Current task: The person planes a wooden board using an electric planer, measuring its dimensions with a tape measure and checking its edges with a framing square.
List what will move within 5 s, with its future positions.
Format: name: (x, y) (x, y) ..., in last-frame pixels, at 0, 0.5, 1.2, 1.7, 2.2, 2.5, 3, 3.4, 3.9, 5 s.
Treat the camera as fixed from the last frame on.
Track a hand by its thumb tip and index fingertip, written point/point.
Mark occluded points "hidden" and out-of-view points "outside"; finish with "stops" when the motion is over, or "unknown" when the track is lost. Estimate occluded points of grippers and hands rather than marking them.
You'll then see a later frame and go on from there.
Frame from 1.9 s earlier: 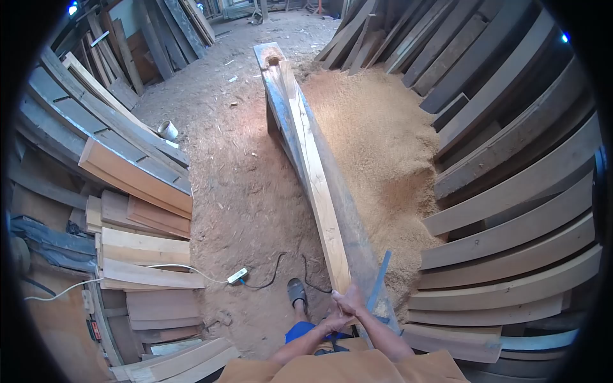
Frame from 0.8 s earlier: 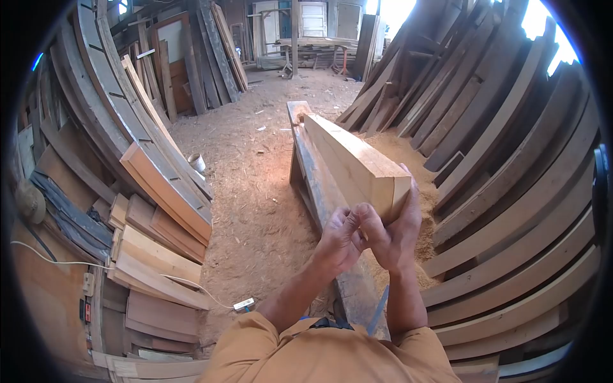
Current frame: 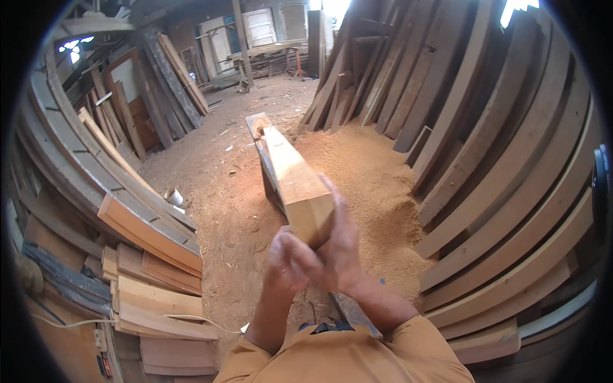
long pale wooden board: (289, 172) (287, 178) (286, 170) (267, 193) (260, 224) (252, 248) (265, 233) (263, 209) (303, 207) (353, 222)
left hand: (282, 233)/(309, 212) (275, 238)/(293, 219) (298, 215)/(320, 208) (285, 235)/(313, 223) (293, 256)/(311, 245) (309, 277)/(307, 266) (314, 313)/(303, 306) (337, 318)/(321, 311) (351, 310)/(338, 303) (347, 289)/(319, 279)
right hand: (288, 238)/(328, 179) (330, 236)/(343, 197) (303, 209)/(336, 158) (293, 261)/(323, 211) (307, 290)/(336, 246) (331, 299)/(331, 279) (318, 326)/(325, 322) (329, 335)/(347, 324) (348, 316)/(359, 307) outside

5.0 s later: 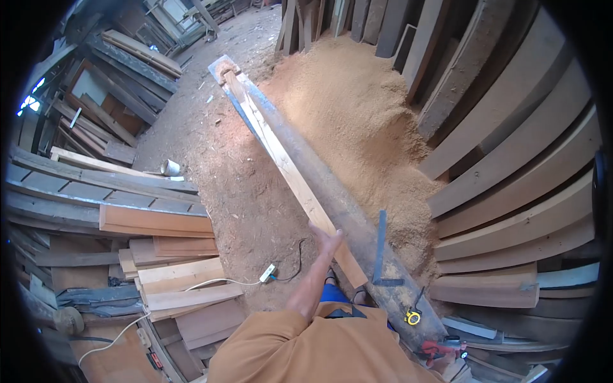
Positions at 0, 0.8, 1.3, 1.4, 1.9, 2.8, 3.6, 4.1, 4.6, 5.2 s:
long pale wooden board: (290, 176) (240, 174) (240, 174) (240, 174) (240, 174) (218, 93) (223, 94) (224, 94) (228, 96) (219, 84)
red and teal electric planer: (443, 352) (389, 254) (310, 224) (306, 218) (247, 127) (253, 129) (235, 97) (242, 111) (228, 89) (279, 156)
left hand: (340, 231)/(308, 223) (346, 282)/(350, 272) (282, 274)/(278, 275) (264, 269)/(260, 273) (271, 225)/(267, 230) (263, 149)/(266, 152) (269, 144)/(268, 145) (269, 146)/(268, 146) (270, 147)/(270, 148) (261, 139)/(267, 138)
right hand: (442, 335)/(444, 335) (407, 248)/(402, 247) (311, 217)/(312, 224) (303, 212)/(307, 217) (245, 118)/(250, 127) (251, 132)/(258, 138) (234, 91)/(236, 97) (241, 111)/(246, 116) (223, 79)/(228, 88) (277, 166)/(285, 165)

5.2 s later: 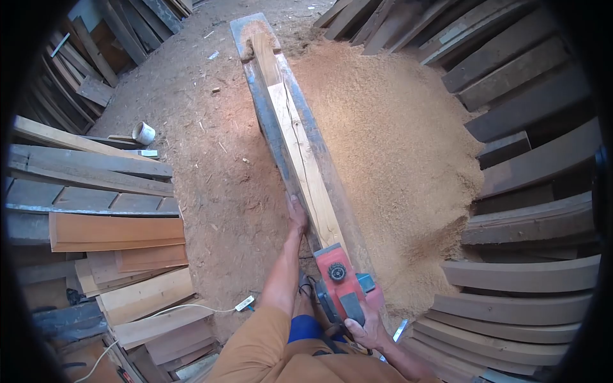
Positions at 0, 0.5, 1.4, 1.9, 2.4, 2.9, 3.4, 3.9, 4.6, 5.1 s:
long pale wooden board: (311, 185) (308, 175) (309, 177) (310, 173) (313, 176) (315, 198) (315, 199) (319, 195) (319, 205) (317, 194)
red and teal electric planer: (345, 289) (296, 148) (346, 259) (310, 170) (284, 88) (344, 244) (351, 273) (309, 143) (353, 302) (296, 147)
left hand: (294, 195)/(300, 189) (293, 197)/(299, 192) (295, 196)/(301, 194) (298, 197)/(299, 192) (296, 200)/(294, 198) (302, 214)/(300, 204) (314, 242)/(307, 233) (313, 239)/(301, 231) (317, 241)/(310, 232) (312, 239)/(302, 231)
right hand: (346, 319)/(350, 305) (295, 141)/(297, 156) (353, 286)/(352, 274) (309, 171)/(313, 171) (278, 63)/(282, 79) (346, 253)/(345, 249) (352, 290)/(351, 282) (303, 115)/(308, 138) (356, 328)/(355, 315) (291, 123)/(296, 147)

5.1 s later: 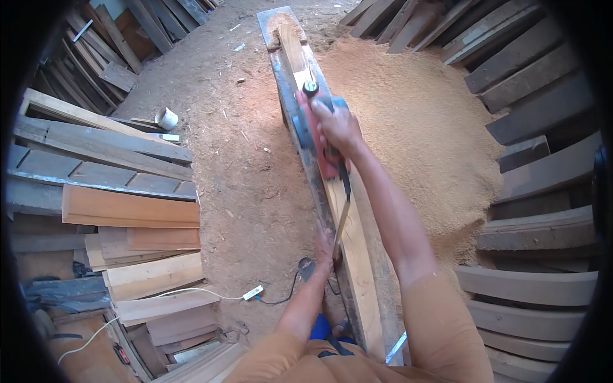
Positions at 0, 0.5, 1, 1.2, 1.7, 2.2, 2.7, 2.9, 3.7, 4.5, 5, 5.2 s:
long pale wooden board: (336, 182) (341, 204) (343, 207) (344, 211) (349, 236) (349, 236) (349, 236) (349, 236) (351, 256) (343, 273) (345, 266) (343, 266)
red and teal electric planer: (319, 127) (351, 201) (372, 302) (355, 235) (365, 248) (385, 347) (360, 232) (364, 230) (411, 374) outside outside outside
left hand: (328, 228)/(318, 219) (332, 224)/(323, 215) (331, 225)/(326, 216) (331, 227)/(327, 218) (319, 273)/(317, 268) (319, 315)/(316, 311) (315, 295)/(311, 290) (307, 287)/(301, 281) (374, 326)/(347, 312) (354, 339)/(350, 324) stops
right hand: (314, 103)/(319, 127) (350, 194)/(349, 206) (370, 329)/(373, 311) (354, 237)/(355, 229) (362, 254)/(361, 251) (382, 367)/(382, 351) (356, 224)/(354, 227) (359, 222)/(359, 222) (415, 374)/(418, 359) outside outside outside

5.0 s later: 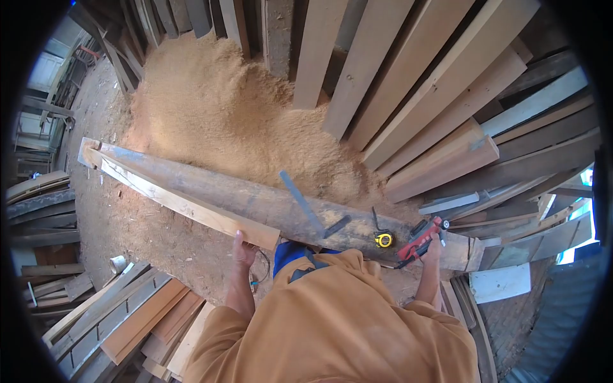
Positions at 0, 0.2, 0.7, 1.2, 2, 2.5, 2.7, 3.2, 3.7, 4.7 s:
long pale wooden board: (182, 203) (183, 204) (183, 207) (186, 206) (186, 206) (186, 206) (186, 206) (176, 209) (124, 209) (85, 212)
yellow tape measure: (384, 240) (384, 240) (384, 237) (341, 206) (262, 197) (261, 197) (265, 200) (351, 228) hidden hidden
left hand: (237, 232)/(246, 227) (237, 233)/(245, 227) (254, 236)/(249, 229) (292, 253)/(294, 248) (247, 238)/(248, 240) (246, 238)/(247, 240) (244, 238)/(240, 240) (246, 236)/(247, 230) (157, 273)/(158, 248) (115, 296)/(106, 276)
right hand: (433, 232)/(432, 234) (428, 239)/(428, 242) (382, 244)/(388, 225) (339, 217)/(341, 204) (268, 209)/(255, 189) (267, 208)/(255, 189) (268, 211)/(258, 191) (351, 239)/(348, 218) (228, 257)/(212, 226) (342, 228)/(341, 215)

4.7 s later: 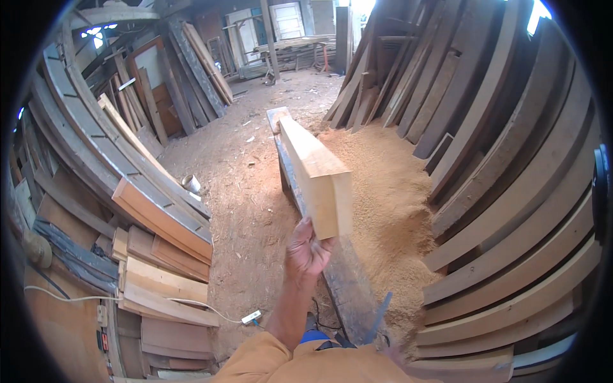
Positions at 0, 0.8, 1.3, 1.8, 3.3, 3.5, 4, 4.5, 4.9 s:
long pale wooden board: (311, 161) (287, 167) (307, 165) (309, 160) (314, 160) (316, 155) (301, 173) stops
metal framing square: (379, 318) (379, 318) (379, 318) (380, 318) (314, 250) (273, 252) (315, 170) (333, 170) (319, 150)
left hand: (304, 220)/(316, 207) (275, 231)/(288, 209) (300, 224)/(312, 212) (306, 211)/(318, 200) (330, 264)/(333, 237) (266, 255)/(261, 231) (265, 194)/(266, 194) (291, 192)/(292, 193) (284, 167)/(287, 166)
right hand: (379, 352)/(386, 345) (376, 355)/(382, 349) (380, 356)/(385, 349) (371, 341)/(376, 337) (329, 195)/(360, 171) (327, 191)/(365, 163) (296, 230)/(336, 196) (295, 232)/(339, 198) (291, 237)/(335, 202)

